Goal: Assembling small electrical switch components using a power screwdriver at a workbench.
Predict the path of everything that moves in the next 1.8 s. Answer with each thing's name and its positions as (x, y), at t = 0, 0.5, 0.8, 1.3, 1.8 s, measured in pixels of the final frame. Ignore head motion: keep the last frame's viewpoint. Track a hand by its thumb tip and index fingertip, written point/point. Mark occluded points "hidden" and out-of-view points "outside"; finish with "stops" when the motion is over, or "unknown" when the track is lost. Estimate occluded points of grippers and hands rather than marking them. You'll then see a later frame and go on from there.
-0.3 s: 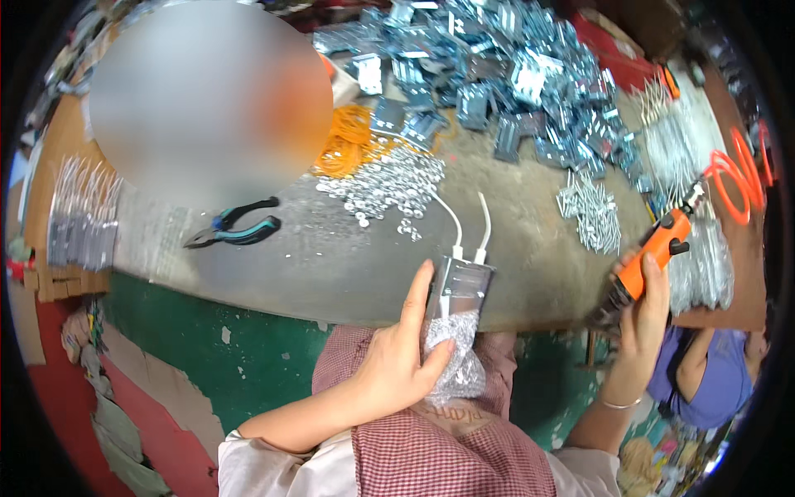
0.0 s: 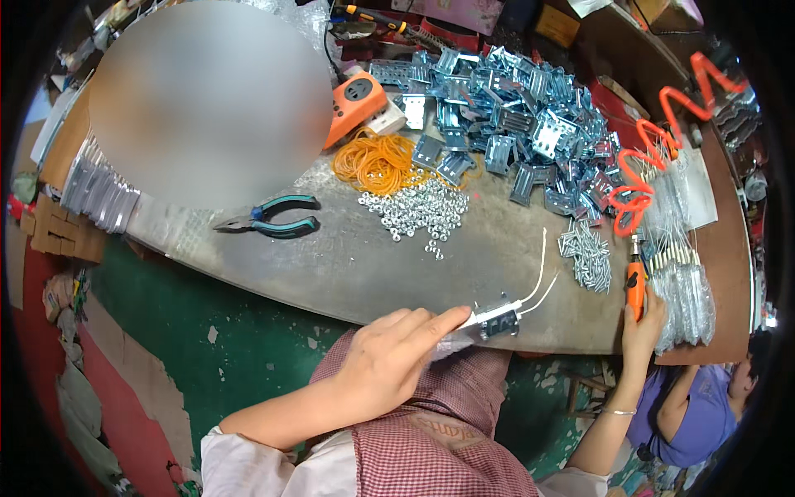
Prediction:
bubble-wrapped metal plate with white wires: (457, 333) (352, 273) (366, 252) (268, 259) (264, 276)
yellow rubber band: hidden hidden hidden (392, 172) (418, 129)
left hand: (425, 351)/(460, 310) (411, 326)/(449, 280) (265, 271)/(271, 228) (280, 272)/(308, 247) (292, 311)/(300, 284)
right hand: (631, 311)/(649, 287) (404, 356)/(397, 336) (396, 330)/(385, 299) (399, 169)/(402, 169) (437, 116)/(432, 120)

